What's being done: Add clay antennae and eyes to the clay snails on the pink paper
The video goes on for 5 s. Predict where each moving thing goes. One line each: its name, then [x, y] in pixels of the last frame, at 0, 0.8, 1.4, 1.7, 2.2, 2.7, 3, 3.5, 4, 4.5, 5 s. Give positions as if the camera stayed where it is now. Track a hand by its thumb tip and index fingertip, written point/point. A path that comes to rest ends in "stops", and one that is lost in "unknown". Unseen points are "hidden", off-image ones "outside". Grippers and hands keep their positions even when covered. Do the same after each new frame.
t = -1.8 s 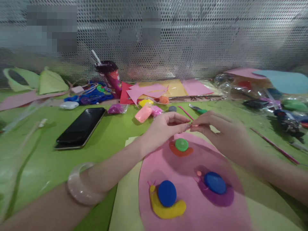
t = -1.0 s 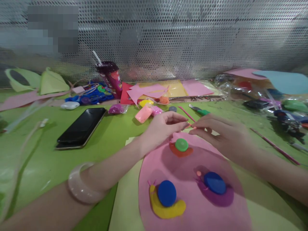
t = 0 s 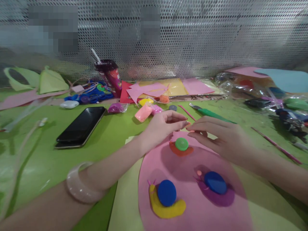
small pink clay ball: [192, 131] [191, 126] [192, 125] [194, 124] [192, 126] [192, 124] [193, 126] [191, 125] [193, 124] [193, 125] [192, 126]
right hand: [193, 133]/[189, 134] [197, 128]/[191, 130] [193, 125]/[190, 127] [194, 124]/[193, 126] [193, 127]/[193, 129] [194, 125]/[190, 128] [192, 127]/[194, 130] [194, 126]/[190, 126] [196, 125]/[190, 124] [191, 127]/[195, 128] [192, 127]/[193, 128]

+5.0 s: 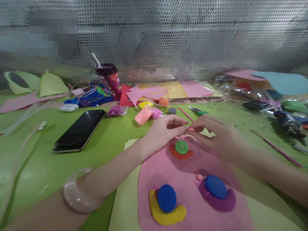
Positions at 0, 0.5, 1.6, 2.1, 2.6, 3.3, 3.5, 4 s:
small pink clay ball: [191, 130] [193, 127] [190, 129] [192, 125] [194, 124] [192, 129] [192, 135] [189, 155]
right hand: [191, 130]/[192, 131] [195, 128]/[195, 130] [191, 131]/[187, 128] [194, 125]/[192, 128] [198, 124]/[193, 127] [196, 127]/[190, 131] [193, 134]/[191, 138] [191, 152]/[185, 159]

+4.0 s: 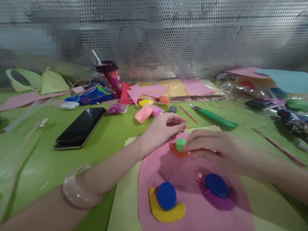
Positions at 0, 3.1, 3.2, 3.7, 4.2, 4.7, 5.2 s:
small pink clay ball: [189, 153] [194, 178] stops
right hand: [192, 150]/[185, 157] [207, 140]/[196, 126] [199, 127]/[187, 117] [196, 129]/[188, 130] [196, 127]/[191, 128] [190, 134]/[185, 126] [195, 130]/[187, 130]

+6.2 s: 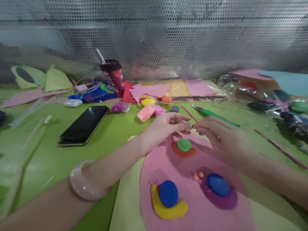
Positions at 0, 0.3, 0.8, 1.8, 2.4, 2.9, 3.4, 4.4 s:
pink clay scrap: [190, 126] [188, 125] [185, 120] hidden hidden hidden hidden hidden
small pink clay ball: [195, 127] [198, 127] [196, 126] [194, 129] [192, 131] [191, 134] stops
left hand: [192, 125]/[190, 121] [191, 124]/[188, 120] [188, 120]/[186, 116] [179, 109]/[177, 116] [180, 110]/[179, 117] stops
right hand: [200, 126]/[194, 130] [200, 126]/[195, 128] [201, 124]/[194, 128] [197, 127]/[193, 131] [195, 132]/[187, 135] [195, 133]/[191, 136] [194, 134]/[190, 136] [192, 137]/[192, 140]

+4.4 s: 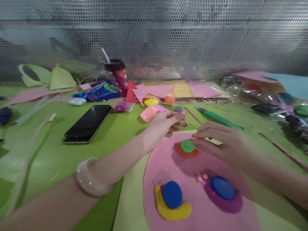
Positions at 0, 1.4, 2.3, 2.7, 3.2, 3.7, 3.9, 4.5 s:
small pink clay ball: [195, 137] [177, 138] [175, 139] [178, 139] stops
left hand: [186, 112]/[183, 120] [183, 107]/[181, 113] [182, 107]/[180, 112] [183, 107]/[181, 114] [192, 115]/[189, 120] [192, 116]/[191, 120] [192, 115]/[191, 120] [184, 108]/[191, 119]
right hand: [197, 138]/[196, 142] [180, 134]/[177, 142] [189, 132]/[178, 141] [190, 129]/[183, 136] [192, 123]/[190, 121] [193, 121]/[190, 120] stops

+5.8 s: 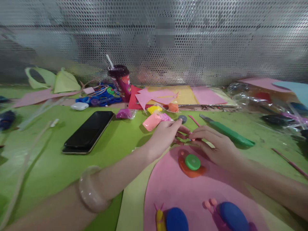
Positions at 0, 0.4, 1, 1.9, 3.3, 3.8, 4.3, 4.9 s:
small pink clay ball: [193, 139] [190, 141] [190, 143] [175, 151] hidden hidden hidden [177, 154]
left hand: [184, 119]/[190, 131] [184, 119]/[191, 132] [185, 120]/[190, 133] [183, 120]/[189, 132] [184, 122]/[185, 135] [185, 123]/[189, 135] stops
right hand: [196, 139]/[190, 142] [196, 140]/[190, 143] [195, 143]/[189, 146] [183, 146]/[176, 155] unknown

